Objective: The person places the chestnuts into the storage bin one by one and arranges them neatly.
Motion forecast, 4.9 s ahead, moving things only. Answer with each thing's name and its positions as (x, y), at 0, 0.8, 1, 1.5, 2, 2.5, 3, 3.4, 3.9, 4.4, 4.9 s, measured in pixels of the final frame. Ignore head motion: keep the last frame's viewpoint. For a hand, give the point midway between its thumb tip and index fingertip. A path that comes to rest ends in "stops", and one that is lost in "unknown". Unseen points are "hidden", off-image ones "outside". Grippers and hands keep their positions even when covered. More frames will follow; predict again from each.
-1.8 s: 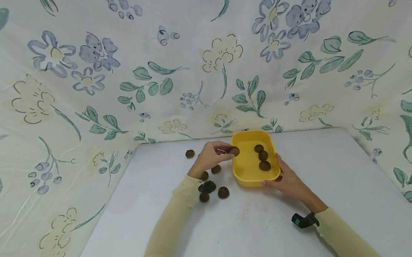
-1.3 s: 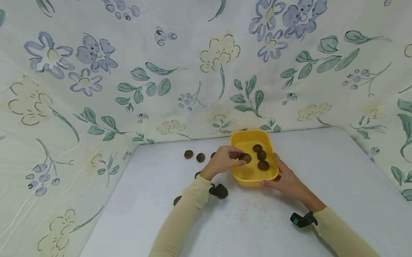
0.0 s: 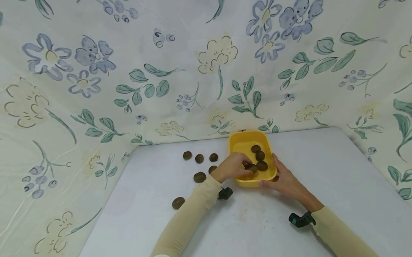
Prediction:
brown chestnut: (200, 177) (200, 177) (200, 177) (200, 177) (200, 177) (200, 177) (199, 177) (199, 176) (204, 167) (212, 158) (223, 148)
left hand: (242, 168) (225, 160) (213, 159) (189, 165) (182, 176) (188, 174) (190, 176) (190, 175) (194, 166) (202, 157) (213, 148)

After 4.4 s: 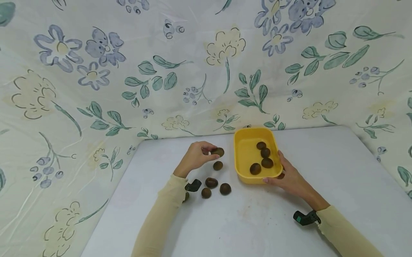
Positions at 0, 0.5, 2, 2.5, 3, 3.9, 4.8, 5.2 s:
brown chestnut: (218, 152) (229, 143) (252, 140) (252, 143) stops
left hand: (208, 152) (219, 143) (241, 141) (239, 145) (241, 146) (237, 135) (189, 138) (182, 145)

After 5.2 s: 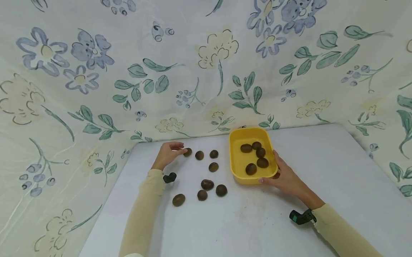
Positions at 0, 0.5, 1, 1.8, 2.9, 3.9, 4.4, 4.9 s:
brown chestnut: (187, 152) (187, 152) (188, 151) (188, 150) (214, 143) (246, 147) (252, 150) (254, 150)
left hand: (176, 147) (177, 150) (178, 151) (178, 150) (202, 143) (234, 147) (240, 150) (241, 152)

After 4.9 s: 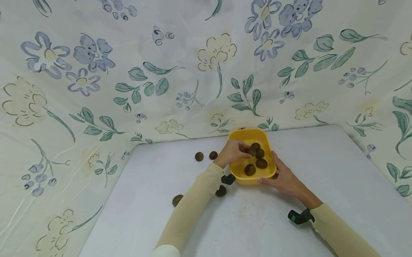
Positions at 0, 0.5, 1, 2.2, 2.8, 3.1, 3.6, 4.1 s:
left hand: (240, 153) (239, 154) (240, 152) (241, 156) (224, 135) (198, 138) (186, 150) (188, 156)

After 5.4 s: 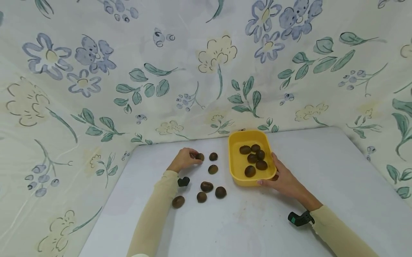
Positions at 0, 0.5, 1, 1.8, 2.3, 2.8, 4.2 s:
brown chestnut: (200, 157) (206, 153) (218, 149) (237, 153) (241, 159) (242, 161) (242, 164)
left hand: (190, 157) (197, 153) (208, 150) (227, 154) (231, 159) (232, 161) (225, 153)

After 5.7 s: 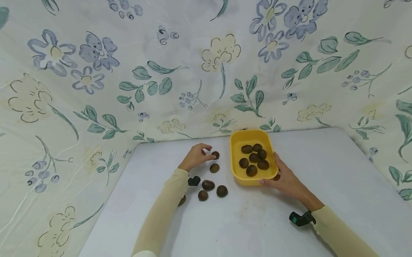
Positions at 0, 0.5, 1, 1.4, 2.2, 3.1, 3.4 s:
brown chestnut: (215, 155) (215, 155) (215, 155) (215, 154) (215, 151) (225, 144) (231, 145)
left hand: (203, 152) (206, 154) (206, 154) (206, 154) (205, 151) (216, 144) (222, 144)

